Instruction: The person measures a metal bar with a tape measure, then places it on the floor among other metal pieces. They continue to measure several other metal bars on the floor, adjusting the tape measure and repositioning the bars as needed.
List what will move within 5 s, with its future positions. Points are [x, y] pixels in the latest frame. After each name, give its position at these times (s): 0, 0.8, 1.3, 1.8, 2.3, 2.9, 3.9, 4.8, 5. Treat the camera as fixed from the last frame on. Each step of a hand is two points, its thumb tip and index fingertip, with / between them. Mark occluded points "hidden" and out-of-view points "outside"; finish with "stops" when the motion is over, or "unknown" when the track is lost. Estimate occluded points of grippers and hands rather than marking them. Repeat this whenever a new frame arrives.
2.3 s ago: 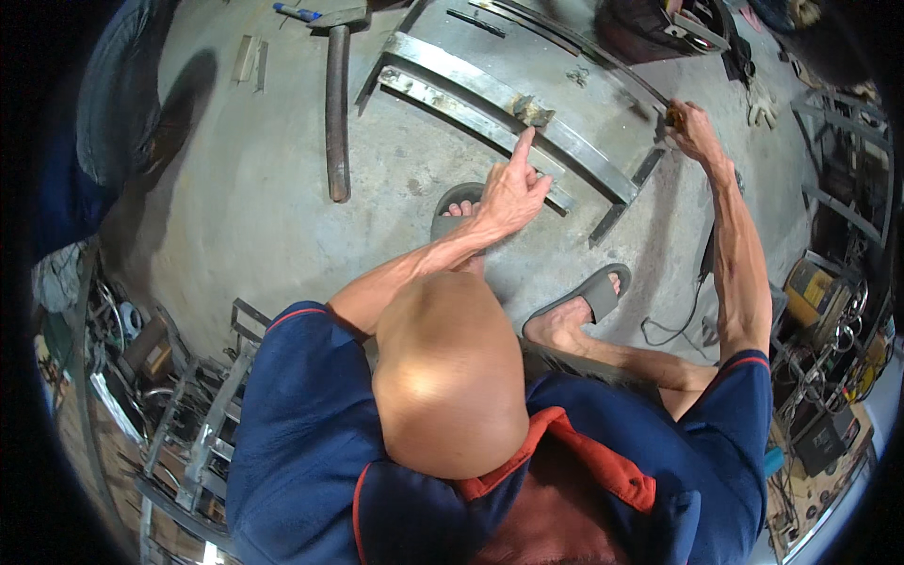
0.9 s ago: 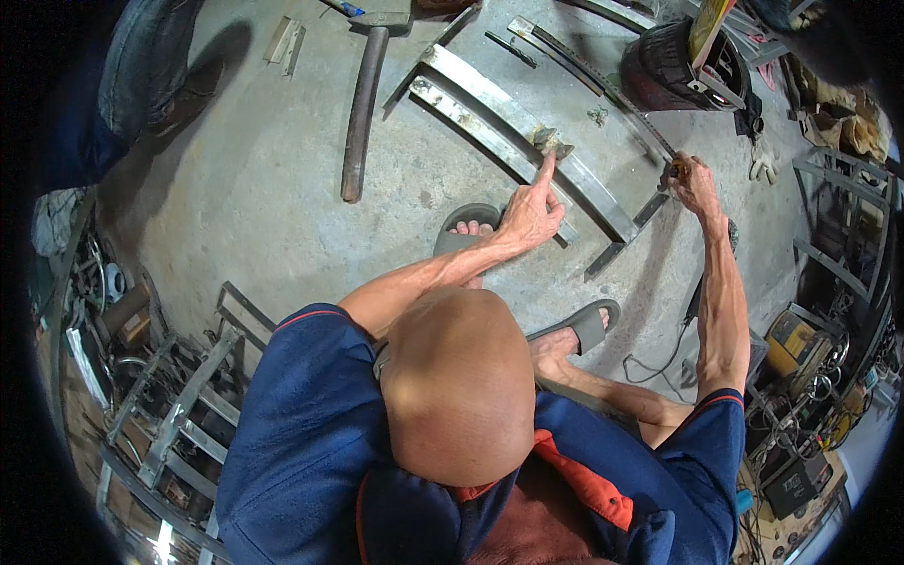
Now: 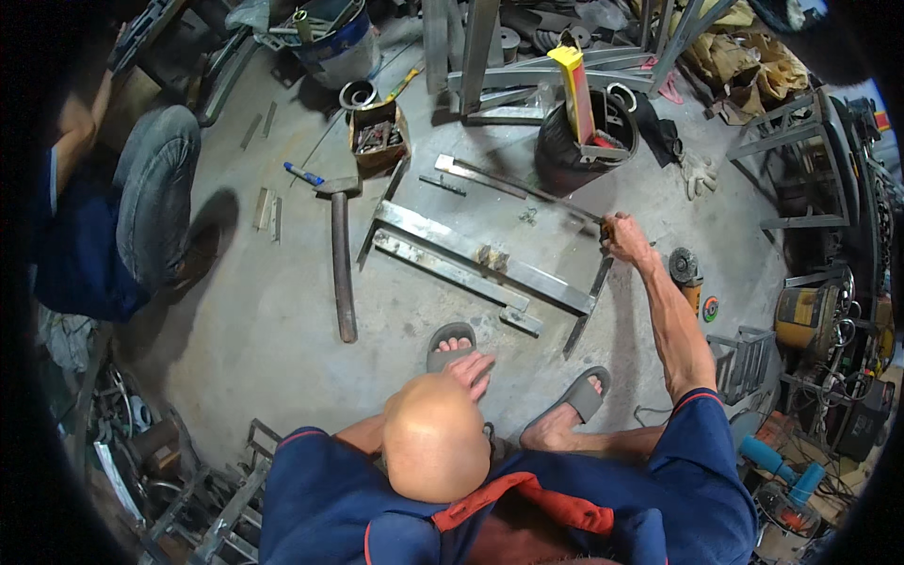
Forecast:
left hand: [488, 379]/[494, 360] [492, 373]/[495, 360] [492, 374]/[495, 360] [478, 372]/[485, 356] [451, 371]/[454, 369] [453, 374]/[454, 378] [476, 354]/[477, 361] [470, 342]/[474, 355] [465, 349]/[467, 361]
right hand: [608, 242]/[610, 225] [607, 242]/[607, 225] [609, 237]/[606, 226] [594, 234]/[594, 225] [583, 237]/[589, 225] [583, 239]/[588, 228] [592, 244]/[595, 230] stops

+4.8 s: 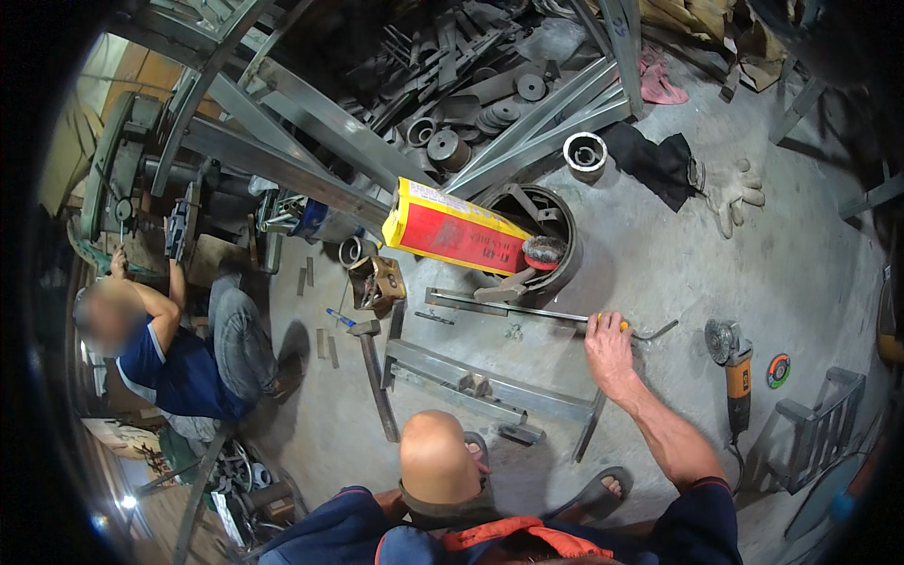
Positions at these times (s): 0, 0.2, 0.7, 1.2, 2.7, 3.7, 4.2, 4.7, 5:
yellow and black tape measure: [610, 325] [612, 326] [612, 324] [615, 321] [622, 302] stops
left hand: [470, 451]/[478, 460] [470, 454]/[478, 462] [463, 455]/[480, 453] [465, 449]/[482, 453] [454, 342]/[449, 315] [475, 330]/[483, 298] [478, 331]/[487, 297] [486, 331]/[490, 296] [486, 329]/[487, 296]
right hand: [597, 341]/[602, 320] [597, 344]/[602, 320] [602, 343]/[604, 320] [610, 338]/[610, 319] [623, 314]/[620, 297] stops

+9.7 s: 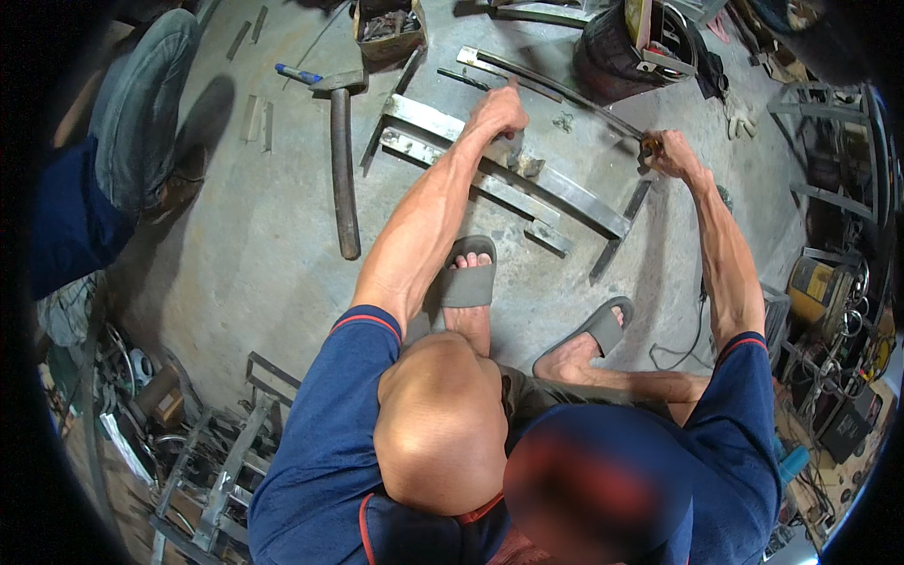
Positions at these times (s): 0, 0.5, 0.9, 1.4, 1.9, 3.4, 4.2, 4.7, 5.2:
yellow and black tape measure: [650, 145] [654, 144] [656, 145] [655, 146] [654, 146] [655, 149] [698, 253] [688, 246] [690, 243]
left hand: [509, 119]/[506, 78] [506, 117]/[509, 79] [511, 108]/[511, 91] [512, 111]/[514, 77] [510, 125]/[512, 78] [501, 116]/[513, 77] [489, 109]/[507, 76] stops
right hand: [650, 157]/[646, 141] [655, 158]/[649, 141] [658, 160]/[654, 141] [657, 161]/[650, 140] [657, 162]/[649, 141] [658, 157]/[654, 143] [704, 268]/[696, 244] [692, 263]/[683, 236] [696, 260]/[687, 236]

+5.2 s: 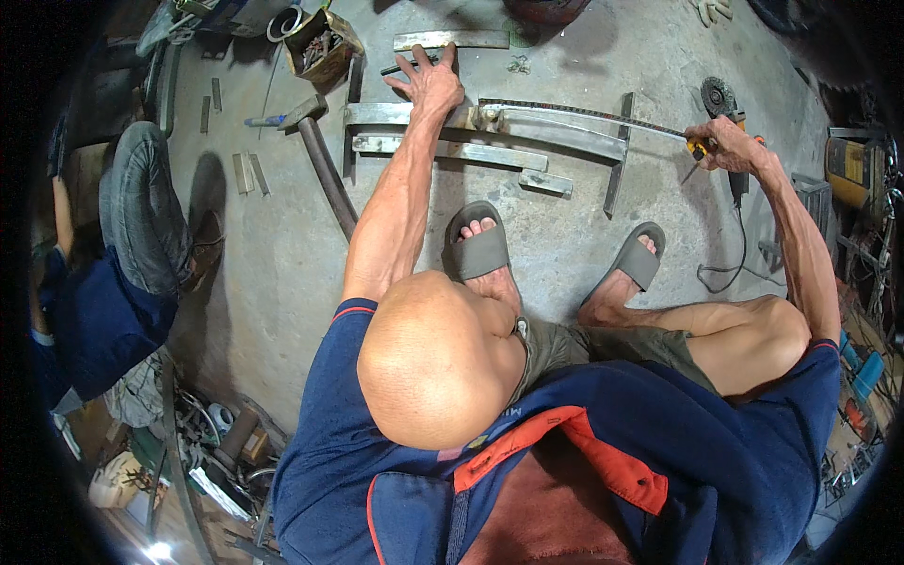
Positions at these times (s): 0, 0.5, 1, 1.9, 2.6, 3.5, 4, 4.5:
yellow and black tape measure: [699, 145] [699, 149] [700, 154] [697, 151] [701, 144] [701, 95] [701, 135] [703, 131]
right hand: [711, 162]/[694, 139] [712, 166]/[692, 141] [709, 168]/[694, 148] [705, 167]/[694, 148] [711, 161]/[705, 143] [710, 116]/[694, 76] [709, 148]/[694, 123] [714, 148]/[696, 122]

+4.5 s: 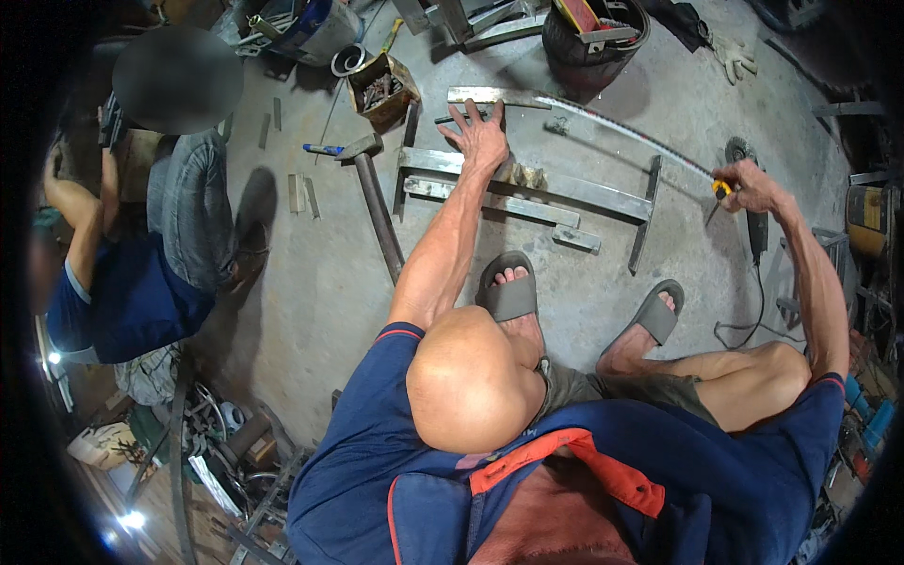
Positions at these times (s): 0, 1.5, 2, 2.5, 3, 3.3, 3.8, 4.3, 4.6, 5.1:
yellow and black tape measure: [723, 188] [655, 121] [655, 118] [654, 118] [712, 144] [737, 195] [732, 203] [729, 206] [730, 196] [714, 172]
right hand: [733, 205]/[718, 180] [661, 137]/[654, 122] [661, 133]/[650, 116] [660, 132]/[650, 115] [721, 156]/[704, 135] [745, 208]/[731, 186] [741, 214]/[728, 194] [741, 218]/[727, 198] [739, 210]/[725, 190] [720, 184]/[712, 167]

